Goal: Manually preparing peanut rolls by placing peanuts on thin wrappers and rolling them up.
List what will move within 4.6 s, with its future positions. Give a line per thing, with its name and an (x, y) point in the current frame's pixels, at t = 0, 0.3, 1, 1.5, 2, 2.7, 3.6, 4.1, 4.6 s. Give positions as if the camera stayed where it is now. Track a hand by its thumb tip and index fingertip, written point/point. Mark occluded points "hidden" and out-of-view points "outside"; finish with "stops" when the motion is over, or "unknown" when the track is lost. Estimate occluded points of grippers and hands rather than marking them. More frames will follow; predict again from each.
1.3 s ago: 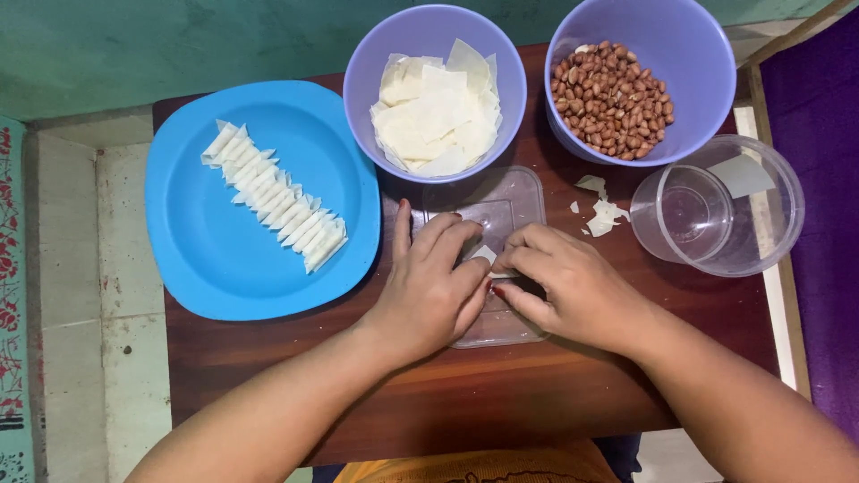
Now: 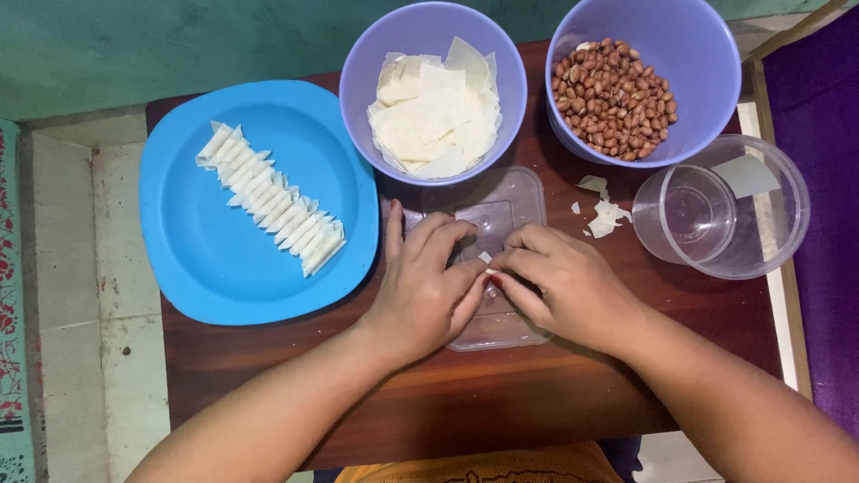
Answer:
small white peanut roll: (490, 270) (491, 269) (501, 271) (526, 281) (510, 292) (493, 299) (484, 292) (494, 294) (488, 285)
left hand: (487, 271)/(483, 265) (486, 272)/(483, 265) (490, 273)/(484, 267) (503, 297)/(498, 302) (474, 321)/(489, 278) (487, 315)/(500, 289) (497, 304)/(494, 292) (487, 308)/(500, 295) (483, 300)/(494, 285)
right hand: (499, 278)/(500, 269) (498, 278)/(501, 270) (522, 278)/(505, 249) (516, 308)/(503, 276) (520, 298)/(511, 284) (505, 300)/(499, 302) (496, 296)/(493, 282) (570, 263)/(549, 241) (716, 207)/(688, 180)

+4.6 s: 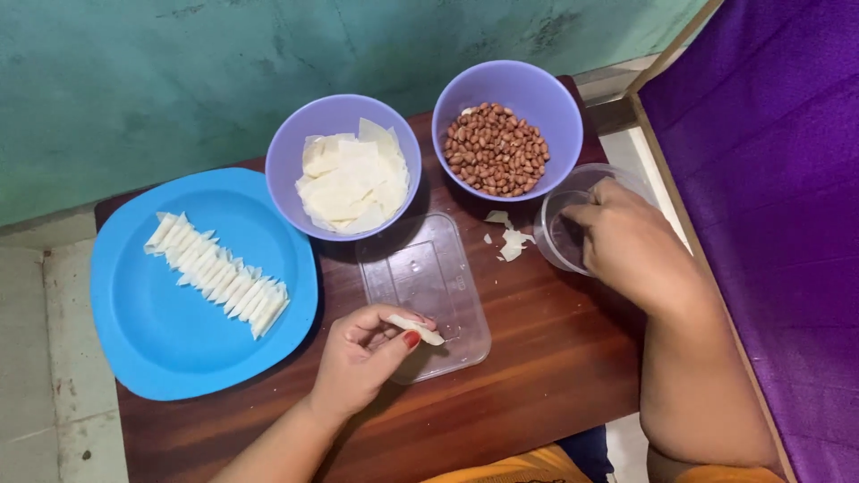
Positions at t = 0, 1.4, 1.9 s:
right hand: (589, 232)/(566, 213) (584, 237)/(550, 221) (462, 322)/(421, 326)

